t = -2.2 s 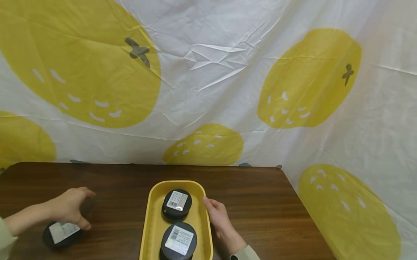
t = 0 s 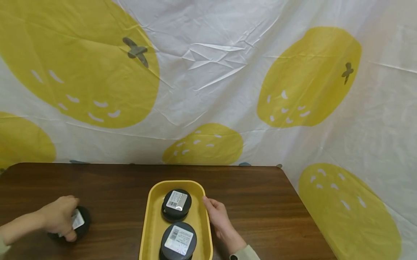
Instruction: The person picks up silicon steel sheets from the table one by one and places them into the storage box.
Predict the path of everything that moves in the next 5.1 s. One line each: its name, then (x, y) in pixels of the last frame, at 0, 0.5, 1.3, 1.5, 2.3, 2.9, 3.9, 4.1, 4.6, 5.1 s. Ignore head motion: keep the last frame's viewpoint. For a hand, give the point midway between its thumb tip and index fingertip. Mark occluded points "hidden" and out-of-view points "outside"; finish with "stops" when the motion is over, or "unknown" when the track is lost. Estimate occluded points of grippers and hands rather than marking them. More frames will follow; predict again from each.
black round steel sheet stack with white label: hidden (88, 201) (106, 193) (114, 192) (132, 190) (150, 189) (171, 194) (174, 195) (178, 197) (179, 199)

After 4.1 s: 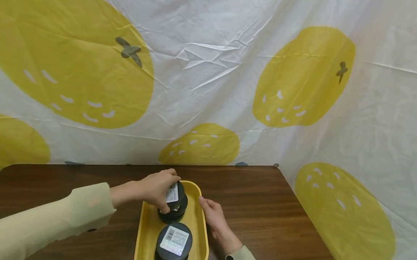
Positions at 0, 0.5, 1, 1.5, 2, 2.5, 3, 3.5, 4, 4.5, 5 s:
left hand: (174, 190) (178, 193) (179, 195) (178, 196) (178, 197) (178, 198) (178, 198) (178, 196) stops

